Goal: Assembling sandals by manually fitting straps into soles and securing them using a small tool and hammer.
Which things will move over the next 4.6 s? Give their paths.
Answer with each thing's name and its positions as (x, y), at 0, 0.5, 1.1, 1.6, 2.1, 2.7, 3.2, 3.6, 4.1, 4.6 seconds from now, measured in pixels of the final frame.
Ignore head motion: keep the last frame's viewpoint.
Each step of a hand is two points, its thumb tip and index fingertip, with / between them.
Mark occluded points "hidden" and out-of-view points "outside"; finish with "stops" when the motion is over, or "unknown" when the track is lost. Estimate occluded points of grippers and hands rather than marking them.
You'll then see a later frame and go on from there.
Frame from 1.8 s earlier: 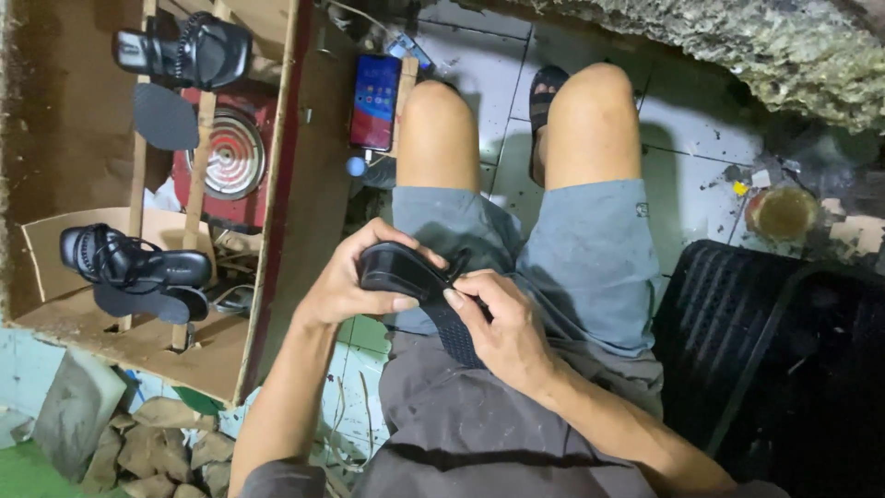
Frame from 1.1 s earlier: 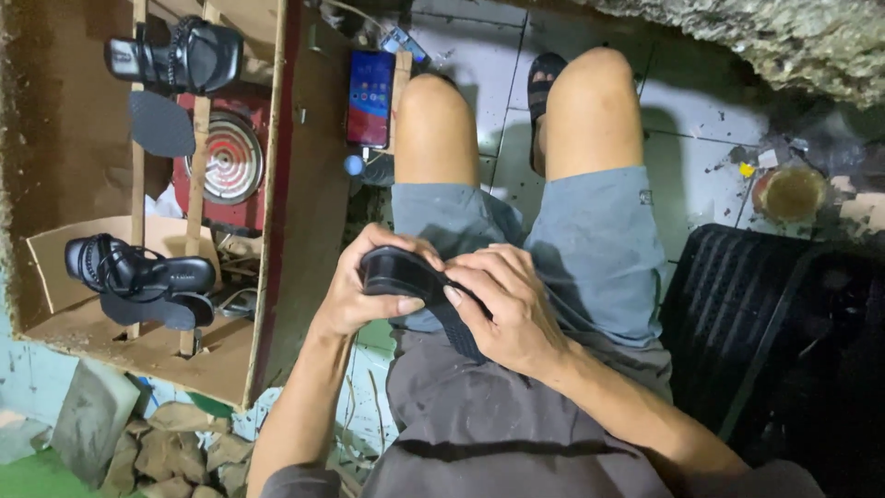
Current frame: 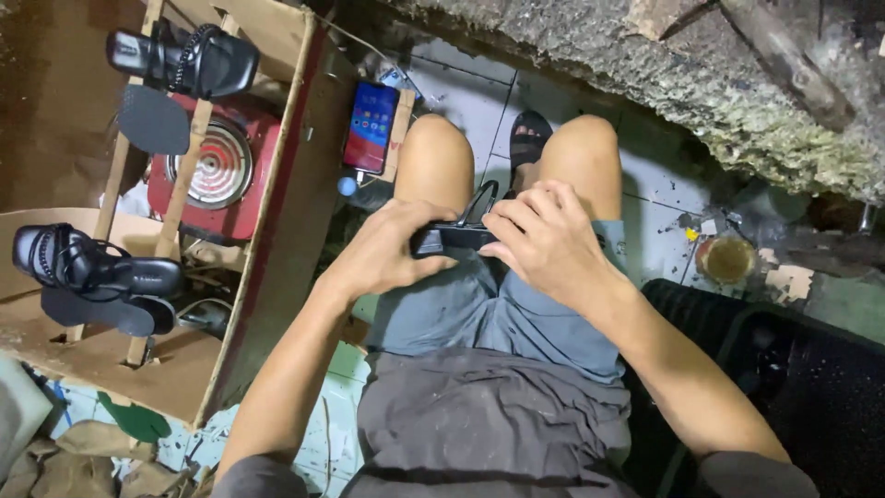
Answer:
black strappy sandal: (473, 237) (479, 232) (476, 233) (499, 233) (502, 240) (497, 242) (479, 238) (517, 232) (509, 235) (518, 228)
left hand: (452, 266)/(457, 214) (469, 251)/(476, 217) (469, 246)/(476, 203) (496, 235)/(500, 223) (495, 243)/(501, 240) (487, 256)/(497, 231) (482, 250)/(472, 219) (499, 237)/(507, 227) (506, 233)/(515, 231) (506, 207)/(521, 197)
right hand: (476, 245)/(487, 220) (485, 239)/(494, 224) (477, 238)/(489, 219) (500, 243)/(503, 223) (513, 250)/(508, 236) (510, 249)/(504, 234) (484, 237)/(498, 232) (523, 244)/(546, 222) (522, 242)/(530, 227) (525, 224)/(533, 198)

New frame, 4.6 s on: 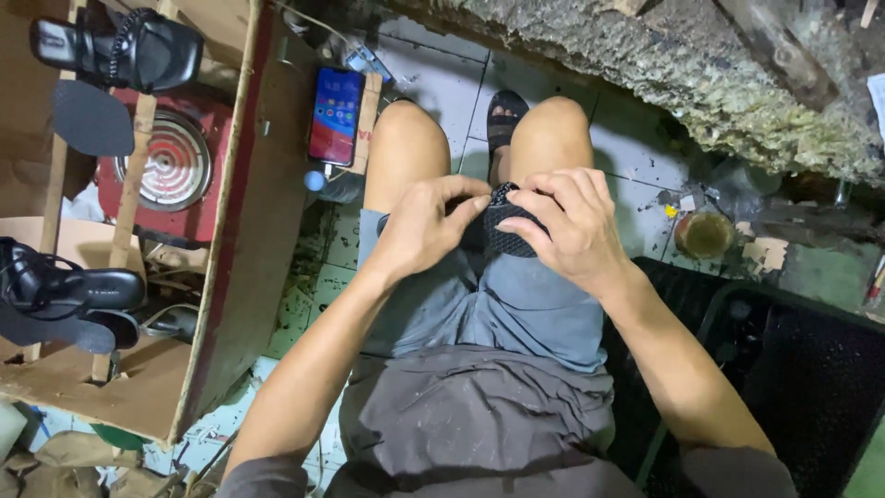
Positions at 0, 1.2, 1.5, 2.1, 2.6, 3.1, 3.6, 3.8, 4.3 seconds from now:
black strappy sandal: (495, 225) (488, 234) (496, 234) (499, 240) (501, 240) (505, 241) (516, 244) stops
left hand: (482, 203)/(497, 192) (484, 241)/(492, 173) (491, 248)/(508, 211) (498, 246)/(508, 230) (497, 256)/(508, 219) (501, 256)/(509, 217) (505, 262)/(514, 228) stops
right hand: (502, 221)/(510, 194) (501, 236)/(511, 223) (511, 238)/(513, 223) (518, 247)/(508, 237) (517, 240)/(523, 239) (517, 252)/(525, 250) (532, 275)/(544, 238) (549, 260)/(546, 247) (543, 261)/(540, 251)

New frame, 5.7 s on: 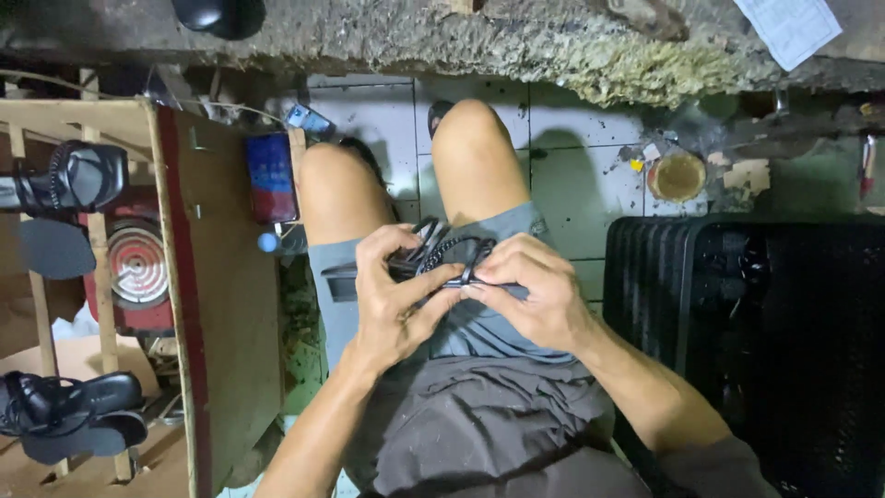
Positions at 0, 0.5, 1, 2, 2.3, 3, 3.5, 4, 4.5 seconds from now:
black strappy sandal: (442, 263) (460, 268) (399, 289) (325, 305) (304, 314) (341, 293) (345, 279) stops
left hand: (464, 286)/(456, 268) (468, 283)/(452, 266) (428, 317)/(403, 296) (343, 342)/(320, 321) (312, 342)/(292, 322) (314, 317)/(285, 291) (321, 295)/(288, 278) (327, 298)/(292, 287) (331, 306)/(294, 292)
right hand: (468, 290)/(478, 280) (466, 311)/(473, 302) (393, 353)/(394, 325) (289, 372)/(302, 353) (256, 367)/(267, 352) (327, 320)/(328, 283) (324, 292)/(332, 266) (332, 297)/(344, 287) (356, 294)/(343, 293)

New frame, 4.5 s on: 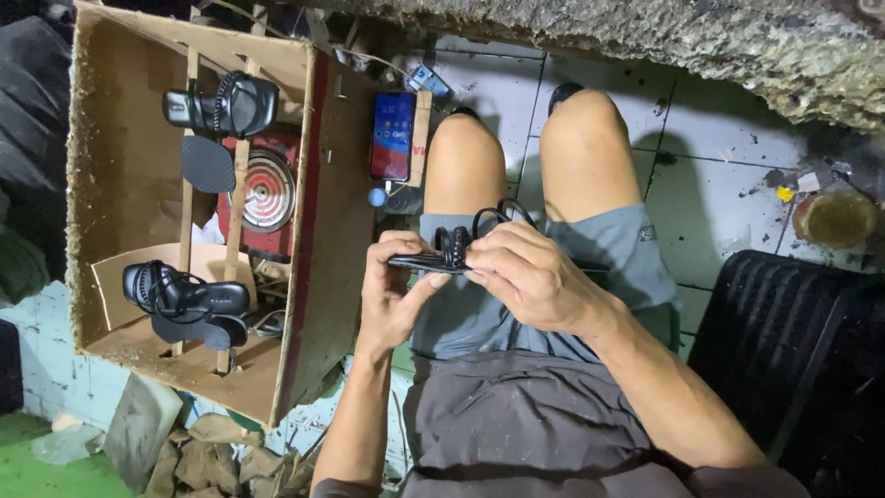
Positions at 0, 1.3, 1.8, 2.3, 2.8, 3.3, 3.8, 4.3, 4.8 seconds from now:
black strappy sandal: (462, 257) (482, 275) (494, 289) (501, 293) (513, 285) (496, 249) (491, 228) (495, 229) (491, 237)
left hand: (441, 273)/(412, 251) (466, 285)/(443, 262) (468, 300)/(445, 276) (484, 314)/(455, 296) (469, 306)/(434, 293) (457, 259)/(416, 250) (472, 245)/(476, 208) (486, 222)/(493, 211) (475, 247)/(492, 231)
right hand: (474, 268)/(462, 265) (480, 286)/(472, 274) (494, 308)/(483, 289) (468, 333)/(487, 304) (444, 318)/(455, 303) (466, 277)/(476, 217) (484, 243)/(496, 203) (493, 224)/(513, 218) (491, 241)/(508, 240)

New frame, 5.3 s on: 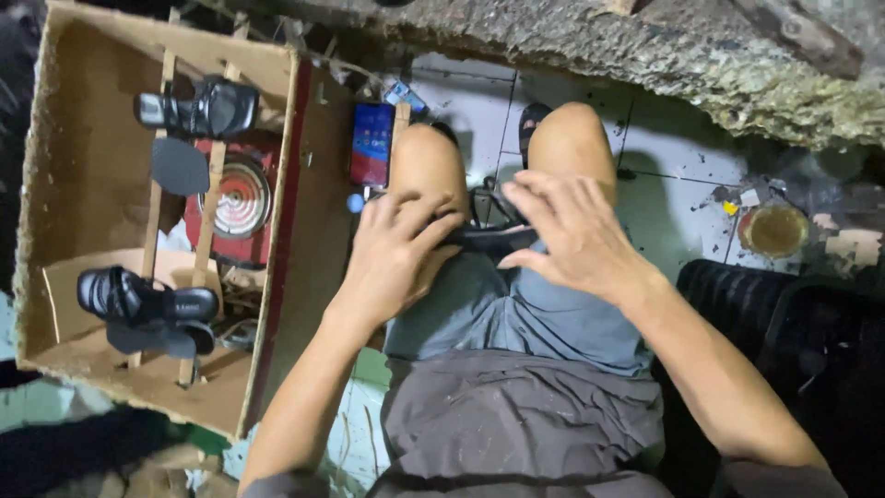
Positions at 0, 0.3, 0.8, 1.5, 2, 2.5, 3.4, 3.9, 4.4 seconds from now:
black strappy sandal: (491, 235) (512, 228) (514, 225) (514, 248) (521, 249) (525, 250) (514, 249) (509, 253) (483, 253)
left hand: (457, 249)/(461, 217) (501, 249)/(502, 211) (513, 236)/(513, 221) (520, 255)/(516, 255) (510, 253)/(520, 255) (517, 258)/(524, 257) (514, 264)/(523, 263) (481, 269)/(485, 245) (477, 272)/(471, 252)
right hand: (501, 263)/(505, 186) (516, 246)/(530, 202) (518, 245)/(530, 215) (535, 278)/(527, 252) (546, 256)/(544, 252) (555, 256)/(556, 258) (541, 263)/(551, 259) (538, 258)/(540, 245) (491, 266)/(511, 258)

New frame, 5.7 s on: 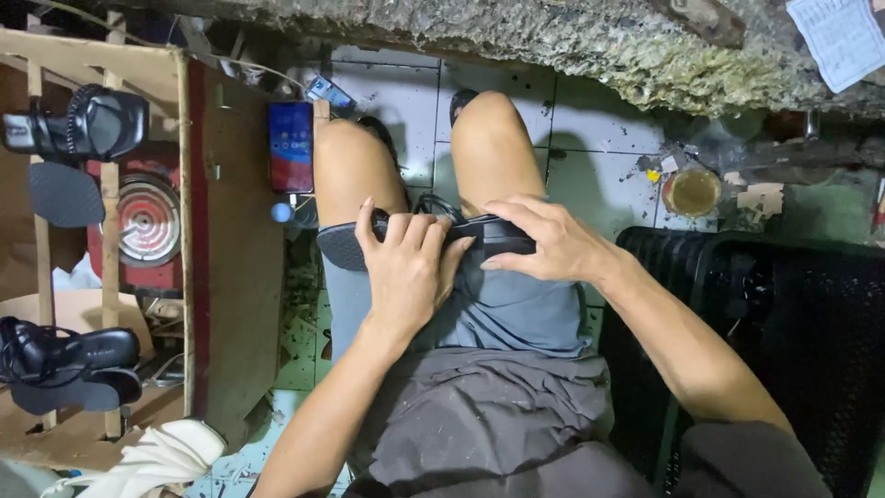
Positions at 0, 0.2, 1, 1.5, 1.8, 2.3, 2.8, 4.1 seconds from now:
black strappy sandal: (449, 232) (448, 234) (414, 207) (389, 194) (414, 182) (436, 198) (433, 185) (443, 239)
left hand: (466, 236)/(447, 224) (467, 234)/(444, 227) (418, 260)/(355, 240) (381, 212)/(405, 192) (414, 204)/(418, 198) (428, 184)/(445, 201) (416, 166)/(441, 181) (376, 246)/(428, 208)
right hand: (487, 263)/(479, 207) (482, 258)/(474, 213) (467, 254)/(480, 210) (443, 245)/(436, 239) (452, 228)/(455, 234) (471, 176)/(467, 187) (466, 168)/(445, 184) (419, 254)/(433, 225)

